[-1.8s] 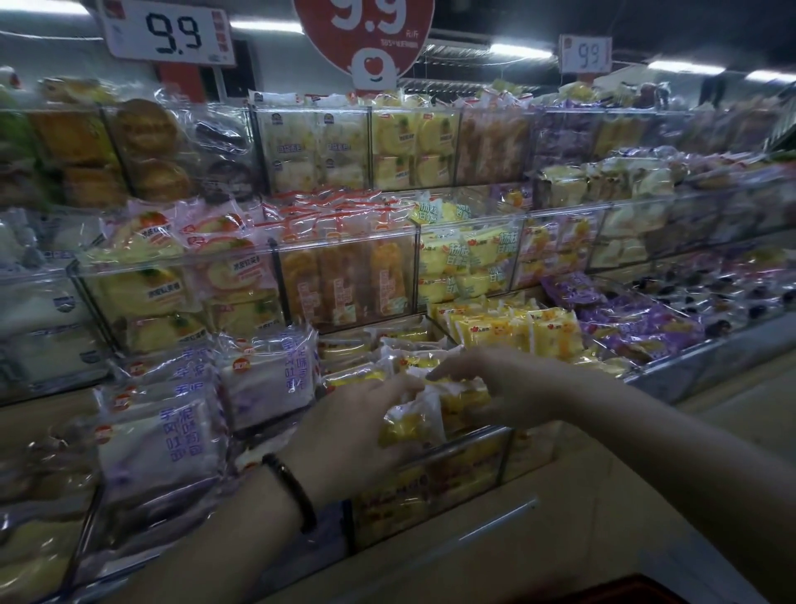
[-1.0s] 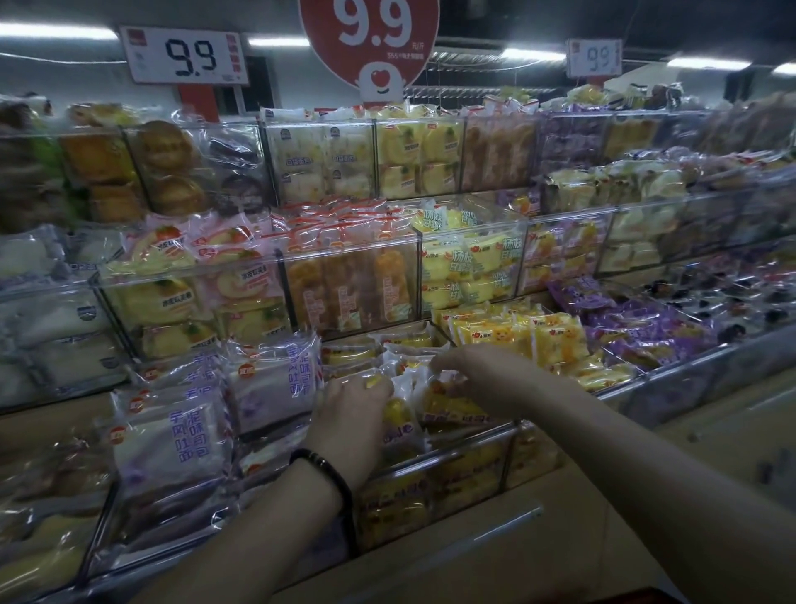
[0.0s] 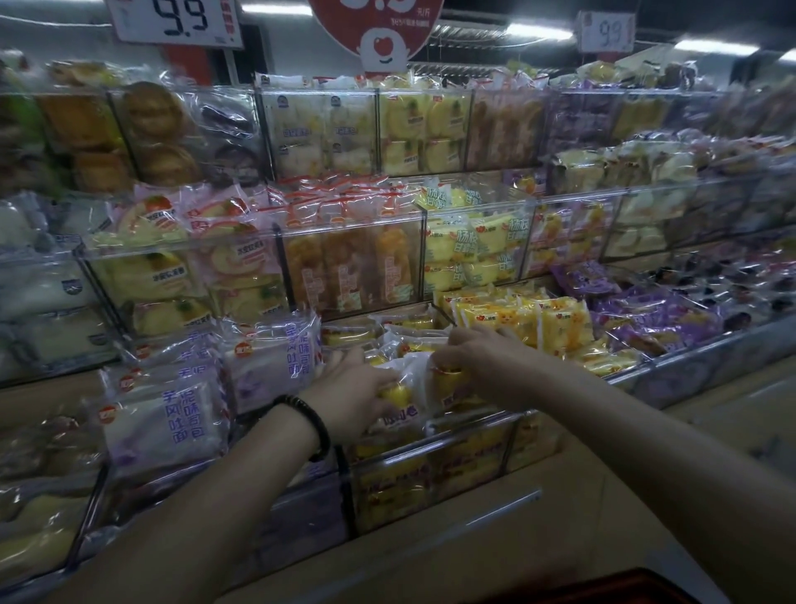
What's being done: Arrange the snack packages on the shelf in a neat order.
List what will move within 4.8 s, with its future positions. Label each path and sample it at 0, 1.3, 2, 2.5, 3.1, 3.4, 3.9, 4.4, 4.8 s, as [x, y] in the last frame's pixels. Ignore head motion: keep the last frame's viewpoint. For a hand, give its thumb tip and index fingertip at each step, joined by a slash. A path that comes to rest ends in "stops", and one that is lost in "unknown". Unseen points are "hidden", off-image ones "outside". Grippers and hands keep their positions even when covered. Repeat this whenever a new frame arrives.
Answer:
yellow toast roll in white-edged wrapper: [388, 402] [388, 403] [386, 398] [380, 399] [373, 401] stops
yellow toast roll in white-edged wrapper: [453, 389] [447, 391] [451, 388] [468, 393] [468, 393] hidden hidden hidden hidden
left hand: [397, 402]/[403, 379] [407, 409]/[417, 370] [408, 414]/[421, 368] [460, 348]/[452, 338] [459, 277]/[453, 278] [499, 257]/[491, 262] [506, 271]/[496, 282] [550, 239]/[534, 250] [540, 240]/[526, 247]
right hand: [454, 388]/[425, 363] [462, 412]/[444, 363] [468, 402]/[460, 359] [504, 344]/[493, 337] [523, 268]/[516, 270] [545, 253]/[543, 255] [571, 260]/[567, 262] [585, 245]/[571, 249] [575, 244]/[564, 251]

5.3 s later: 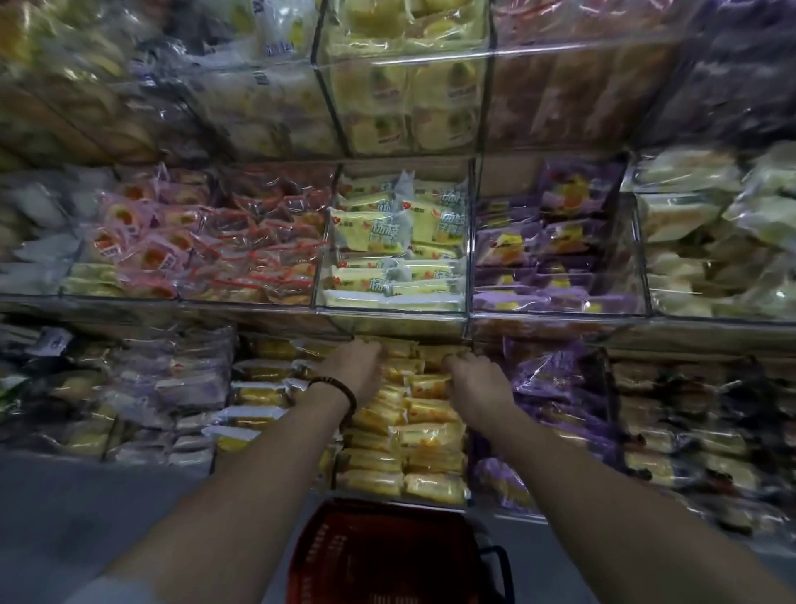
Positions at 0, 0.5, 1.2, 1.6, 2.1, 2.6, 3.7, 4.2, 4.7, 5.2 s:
yellow-orange cake packet: [428, 438] [428, 438] [428, 438] [428, 438] [428, 438] [428, 438] [428, 438] [428, 438] [430, 406] [428, 407]
yellow-orange cake packet: [377, 417] [377, 417] [377, 417] [377, 417] [377, 417] [377, 417] [377, 417] [377, 417] [379, 400] [378, 396]
left hand: [377, 364]/[385, 352] [393, 374]/[392, 354] [369, 361]/[384, 354] [372, 366]/[392, 350] [381, 366]/[388, 346] [385, 395]/[389, 377] [365, 378]/[384, 371] [369, 407]/[383, 394] [361, 407]/[380, 394] [364, 406]/[389, 386]
right hand: [459, 382]/[450, 371] [443, 385]/[436, 378] [445, 378]/[433, 366] [443, 381]/[432, 365] [435, 377]/[442, 357] [433, 408]/[426, 392] [442, 387]/[436, 369] [426, 435]/[425, 411] [463, 436]/[448, 417] [450, 422]/[431, 384]

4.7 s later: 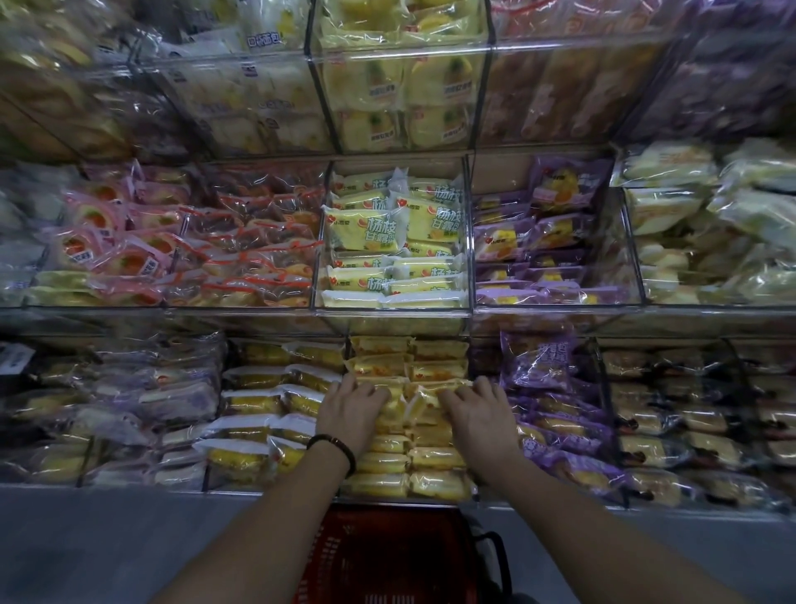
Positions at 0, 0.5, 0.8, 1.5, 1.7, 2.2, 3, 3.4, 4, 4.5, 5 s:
purple snack packet: [537, 361] [537, 361] [537, 361] [537, 361] [537, 361] [537, 361] [537, 361] [537, 361] [531, 361] [651, 391] [682, 401]
left hand: [364, 410]/[383, 395] [367, 409]/[391, 387] [369, 422]/[384, 397] [396, 440]/[407, 405] [408, 441]/[415, 418] [481, 453]/[483, 447] [515, 546]/[517, 535] [547, 477]/[540, 462] [553, 461]/[542, 440] [544, 439]/[537, 421] [527, 421]/[523, 402]
right hand: [468, 432]/[453, 414] [455, 419]/[433, 382] [441, 429]/[434, 397] [438, 444]/[431, 414] [447, 429]/[443, 409] [532, 434]/[524, 424] [617, 506]/[618, 501] [586, 409]/[591, 399] [545, 372]/[557, 375] [661, 401]/[670, 405] [693, 408]/[740, 402]

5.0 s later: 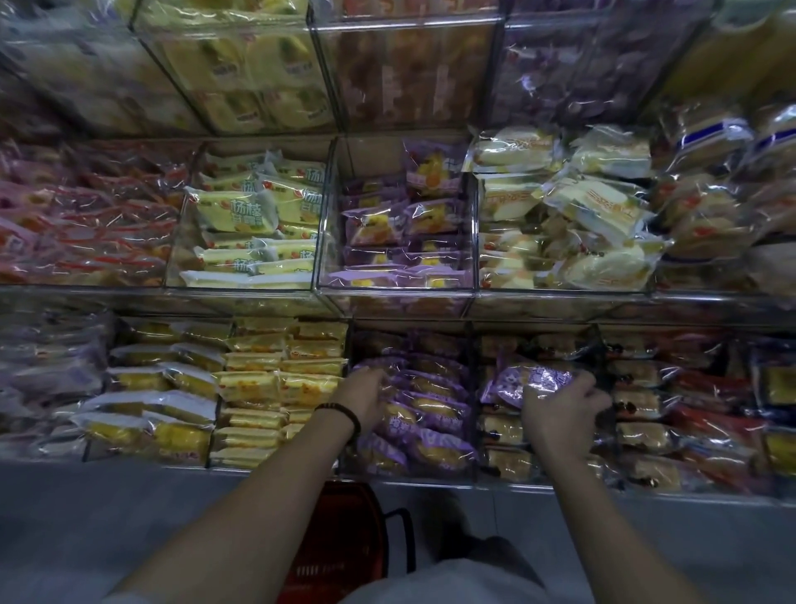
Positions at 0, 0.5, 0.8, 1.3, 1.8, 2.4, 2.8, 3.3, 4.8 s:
left hand: [385, 400]/[388, 382] [386, 394]/[381, 376] [382, 391]/[380, 368] [361, 383]/[365, 377] [362, 403]/[366, 383] [363, 373]/[367, 367] [362, 408]/[372, 389] [360, 410]/[358, 402] [367, 462]/[374, 435]
right hand: [531, 389]/[575, 384] [409, 397]/[409, 372] [429, 393]/[425, 371] [401, 390]/[399, 370] [397, 393]/[394, 378] [396, 398]/[396, 366] [397, 427]/[396, 395] [396, 424]/[395, 401] [390, 468]/[389, 443]

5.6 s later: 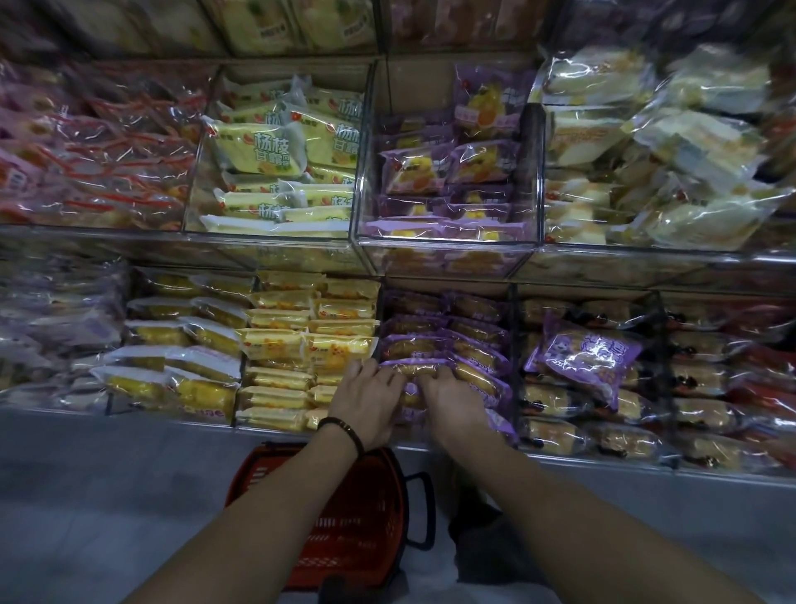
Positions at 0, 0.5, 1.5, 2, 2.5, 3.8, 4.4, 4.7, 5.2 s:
purple snack packet: [588, 356] [588, 356] [588, 356] [588, 356] [588, 356] [575, 353] [569, 353] [515, 359] [394, 409]
purple snack packet: [404, 396] [406, 388] [407, 394] [409, 394] [408, 397] [408, 390] [405, 393] [414, 377] [412, 387]
purple snack packet: [488, 422] [486, 421] [469, 410] [469, 408] [468, 410] [477, 408] [486, 408] stops
left hand: [393, 414]/[393, 385] [389, 382]/[394, 368] [452, 430]/[435, 419] [459, 418]/[445, 412] [439, 406]/[443, 416] [452, 407]/[435, 429] [473, 410]/[478, 383] [443, 401]/[452, 397] [391, 435]/[385, 397]
right hand: [436, 411]/[424, 383] [429, 403]/[432, 357] [486, 452]/[487, 408] [482, 444]/[485, 404] [490, 438]/[494, 399] [584, 354]/[606, 330] [580, 369]/[599, 356] [530, 387]/[536, 358] [415, 428]/[411, 406]

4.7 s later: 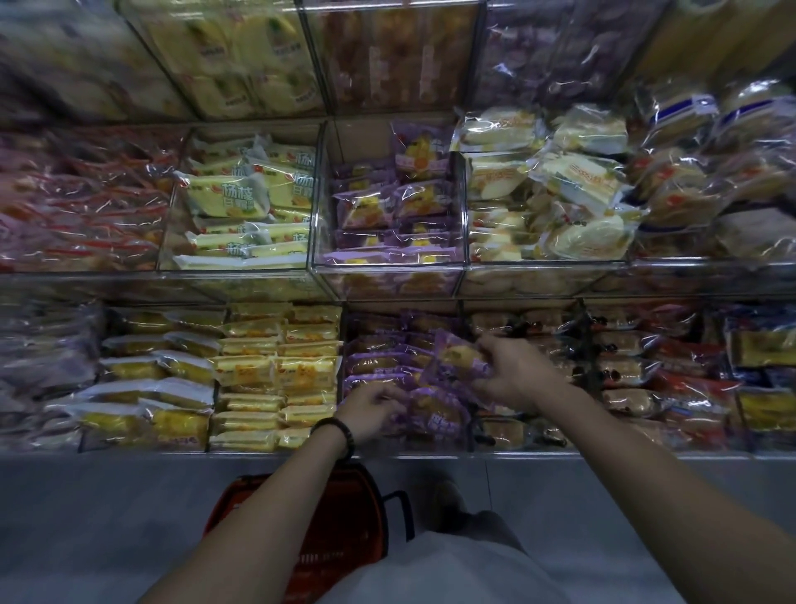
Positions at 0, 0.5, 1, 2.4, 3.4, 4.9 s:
purple snack packet: [459, 362] [358, 418] [372, 433] [366, 447] [366, 447] hidden
red shopping basket: [298, 538] [298, 538] [298, 538] [298, 538] [298, 538] [386, 573]
purple snack packet: [376, 389] [376, 399] [375, 408] [375, 408] [375, 408] hidden
left hand: [400, 406]/[408, 402] [354, 440]/[348, 407] [350, 432]/[353, 422] [251, 530]/[250, 539] [160, 602]/outside [348, 503]/[359, 477]
right hand: [470, 384]/[476, 360] [376, 432]/[372, 413] [394, 437]/[392, 419] [288, 530]/[297, 527] outside outside

